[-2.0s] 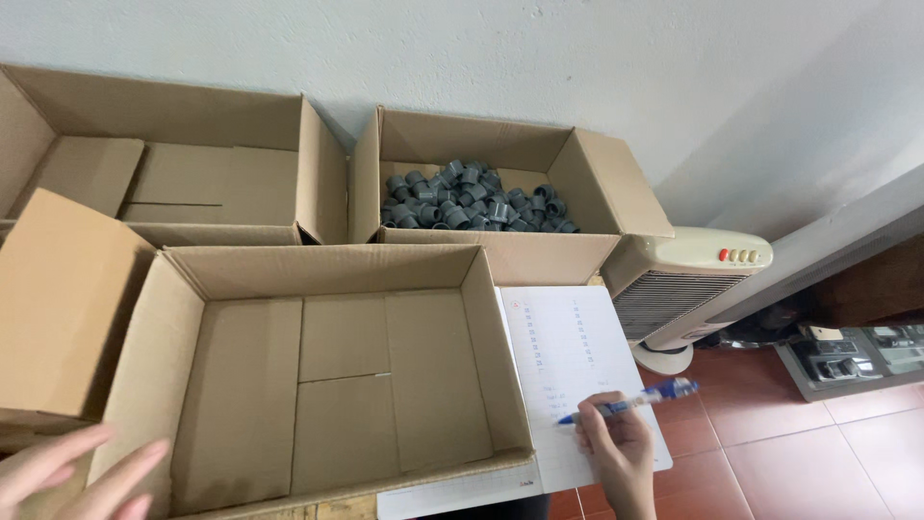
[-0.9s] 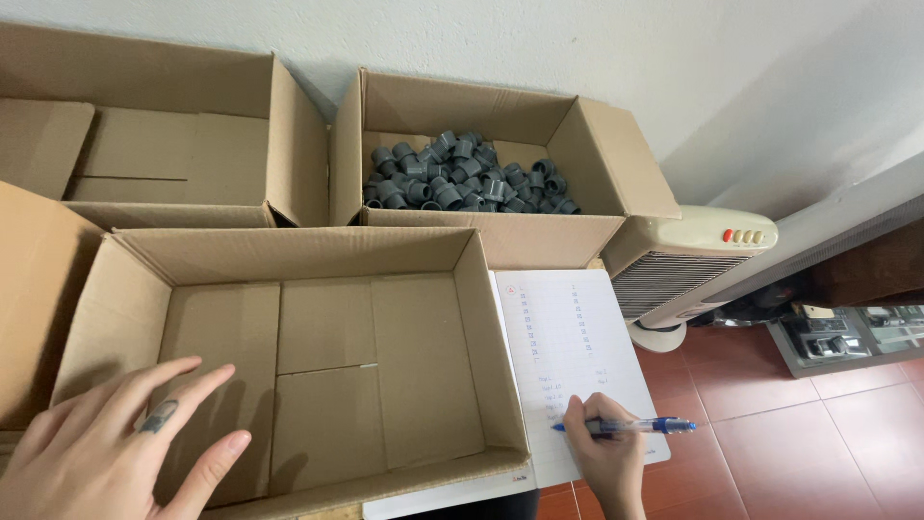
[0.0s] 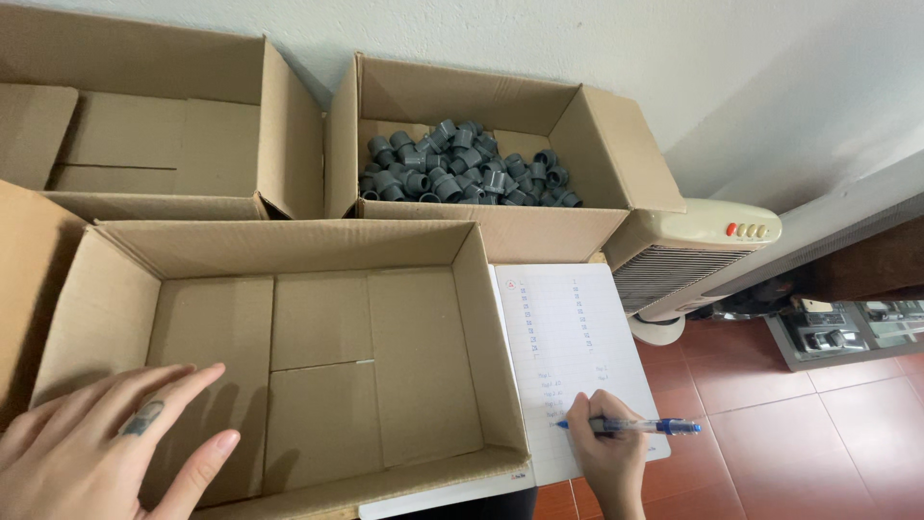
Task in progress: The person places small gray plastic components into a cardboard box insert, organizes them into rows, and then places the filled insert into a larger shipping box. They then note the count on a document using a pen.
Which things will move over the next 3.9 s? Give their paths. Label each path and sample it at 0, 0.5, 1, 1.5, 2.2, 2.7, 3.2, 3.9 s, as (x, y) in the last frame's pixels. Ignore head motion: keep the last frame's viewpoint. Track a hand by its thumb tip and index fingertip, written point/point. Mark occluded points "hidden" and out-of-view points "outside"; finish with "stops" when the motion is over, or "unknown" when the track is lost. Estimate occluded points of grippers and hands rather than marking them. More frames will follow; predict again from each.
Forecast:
blue ballpoint pen: (630, 426) (631, 424) (632, 425) (638, 424) (636, 420) (638, 420) (651, 425) (599, 411)
left hand: (225, 425)/(216, 361) (222, 427)/(214, 364) (223, 426)/(215, 363) (221, 426)/(212, 364) (218, 426)/(213, 364) (219, 427)/(213, 364) (222, 429)/(215, 366) (163, 446)/(187, 417)
right hand: (580, 398)/(598, 439) (578, 396)/(596, 437) (583, 394)/(601, 437) (588, 393)/(606, 436) (590, 391)/(603, 432) (594, 391)/(609, 432) (602, 394)/(617, 433) (568, 372)/(571, 356)

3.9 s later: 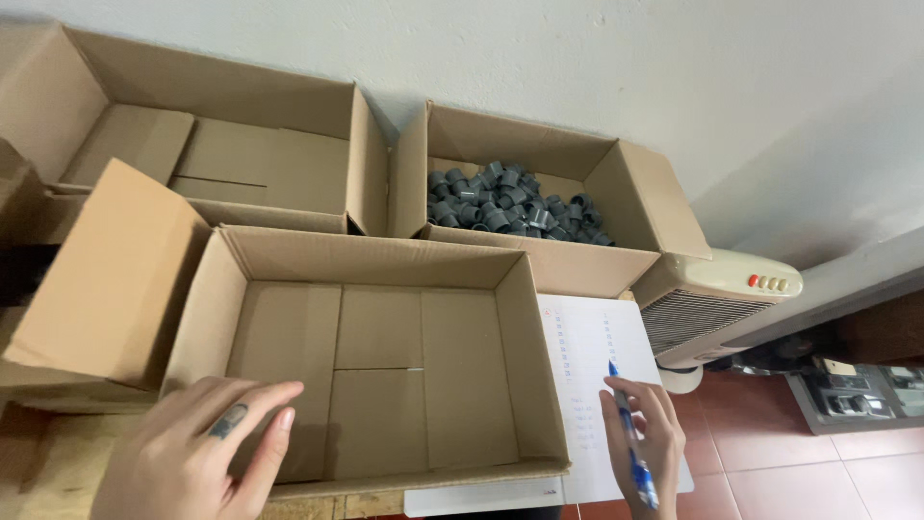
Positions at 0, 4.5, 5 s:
left hand: (281, 411)/(298, 389) outside unknown

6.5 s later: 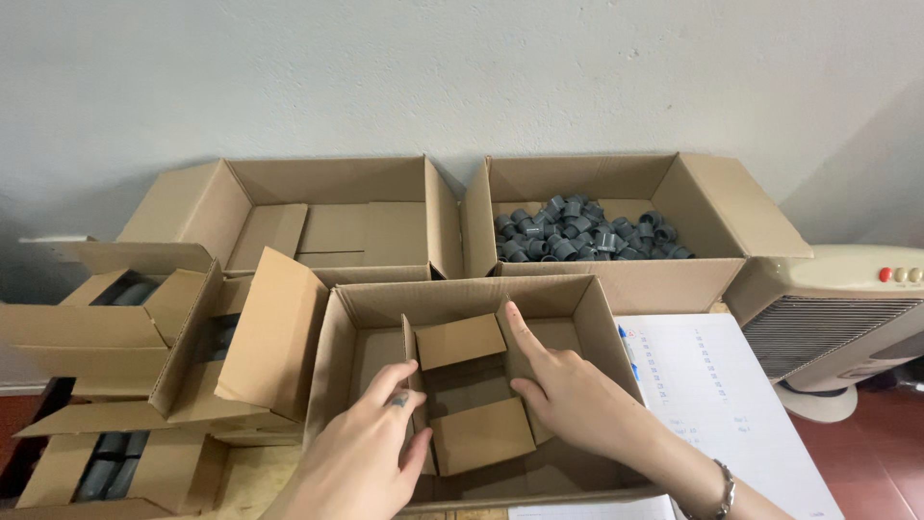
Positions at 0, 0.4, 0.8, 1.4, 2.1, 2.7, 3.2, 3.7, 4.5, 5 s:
gray plastic pipe fitting: hidden hidden hidden hidden hidden hidden hidden hidden (558, 248) (529, 245)
left hand: (426, 434)/(419, 405) (401, 433)/(437, 401) (411, 435)/(429, 443) (435, 446)/(431, 438) (400, 412)/(400, 423) (395, 426)/(409, 424) (426, 465)/(440, 441) (443, 431)/(434, 400) (456, 440)/(431, 376) (449, 444)/(420, 378)
right hand: (516, 384)/(506, 302) (538, 379)/(527, 298) (526, 347)/(467, 298) (510, 402)/(501, 407) (561, 367)/(566, 378) (568, 388)/(529, 381) (552, 399)/(495, 342) (537, 400)/(490, 345) (551, 264)/(559, 240) (521, 271)/(522, 242)

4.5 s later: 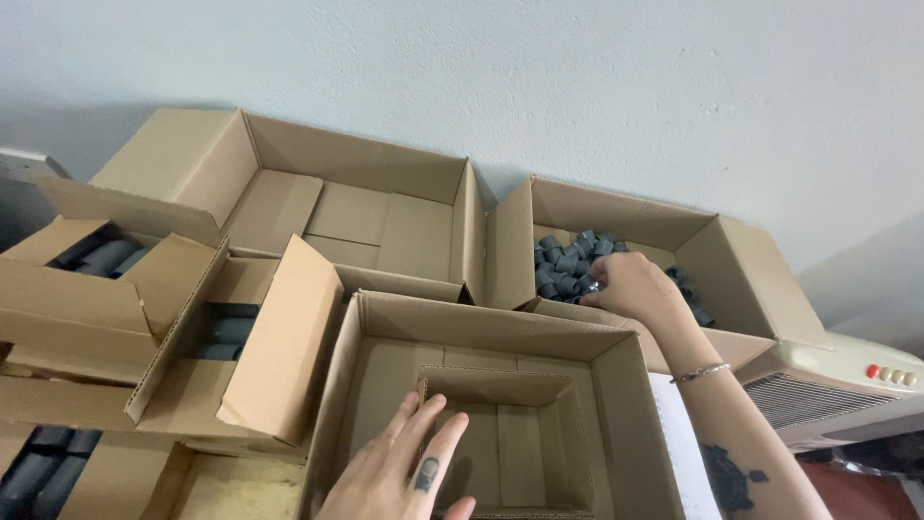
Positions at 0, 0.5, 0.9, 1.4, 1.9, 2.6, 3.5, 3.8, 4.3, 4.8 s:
gray plastic pipe fitting: (591, 286) (593, 292) (454, 419) hidden hidden hidden (451, 427) (447, 419) (438, 405) (437, 406)
left hand: (472, 490)/(460, 415) (467, 496)/(449, 417) (471, 500)/(436, 417) stops
right hand: (582, 302)/(591, 277) (580, 318)/(586, 286) (465, 432)/(447, 419) (448, 429)/(452, 413) (452, 439)/(447, 417) (451, 429)/(453, 414) (444, 447)/(456, 414) (457, 431)/(454, 413) (457, 419)/(469, 410) (581, 264)/(558, 253)

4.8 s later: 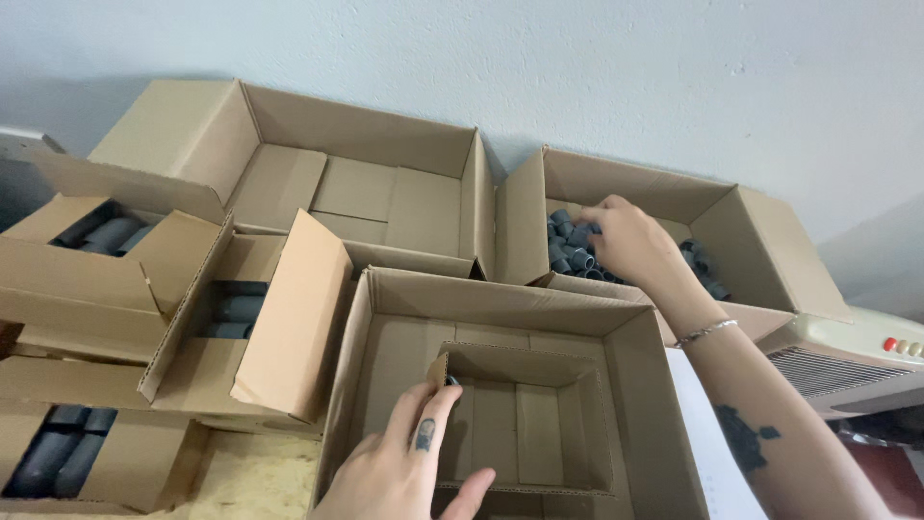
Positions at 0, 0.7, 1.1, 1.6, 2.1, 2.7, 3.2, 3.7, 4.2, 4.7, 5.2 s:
gray plastic pipe fitting: (585, 231) (592, 283) (470, 426) hidden hidden (456, 419) stops
gray plastic pipe fitting: hidden hidden hidden hidden hidden hidden (575, 250) (593, 248) (480, 443) (497, 433) (486, 447)
left hand: (490, 472)/(455, 389) (492, 472)/(456, 388) (491, 476)/(456, 388) (491, 475)/(455, 387) (491, 474)/(455, 381) (494, 472)/(455, 385) (490, 471)/(454, 384) (487, 469)/(453, 380) (471, 480)/(458, 378) stops
right hand: (596, 237)/(573, 226) (626, 290)/(571, 256) (483, 430)/(477, 423) (471, 442)/(471, 425) (470, 428)/(470, 414) (577, 245)/(568, 249) (581, 267)/(553, 240) (590, 268)/(575, 238) (487, 456)/(467, 433) (498, 465)/(487, 433) (508, 464)/(491, 442)

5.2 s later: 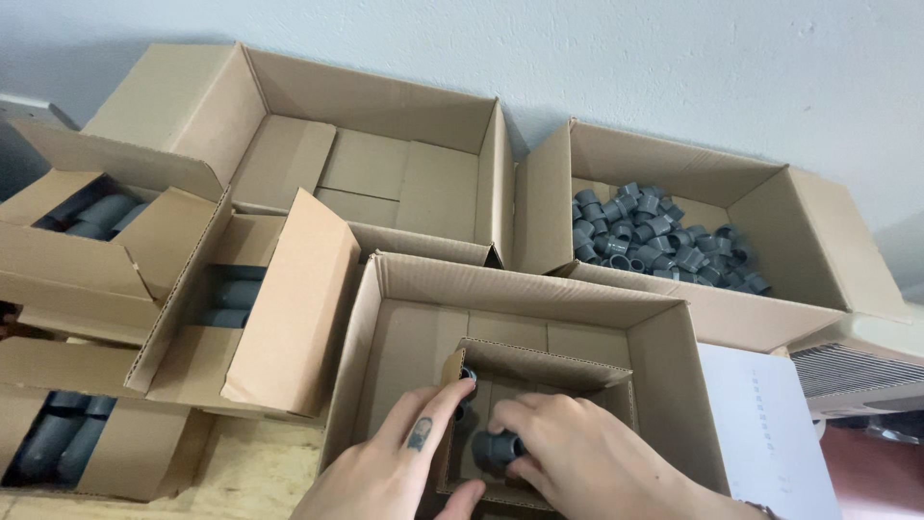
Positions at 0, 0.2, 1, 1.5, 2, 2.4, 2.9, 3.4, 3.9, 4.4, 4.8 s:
gray plastic pipe fitting: (495, 449) (476, 462) (459, 464) stops
gray plastic pipe fitting: hidden hidden hidden hidden (575, 203) (592, 175) (589, 375) (484, 387) (488, 391) stops
right hand: (518, 467)/(500, 443) (500, 472)/(471, 468) (516, 401)/(510, 392) (606, 225)/(583, 204) (571, 213)/(570, 210) (586, 201)/(582, 166) (606, 384)/(573, 340) (522, 406)/(501, 401) (513, 403)/(497, 390) (621, 226)/(605, 217) (602, 248)/(576, 240)

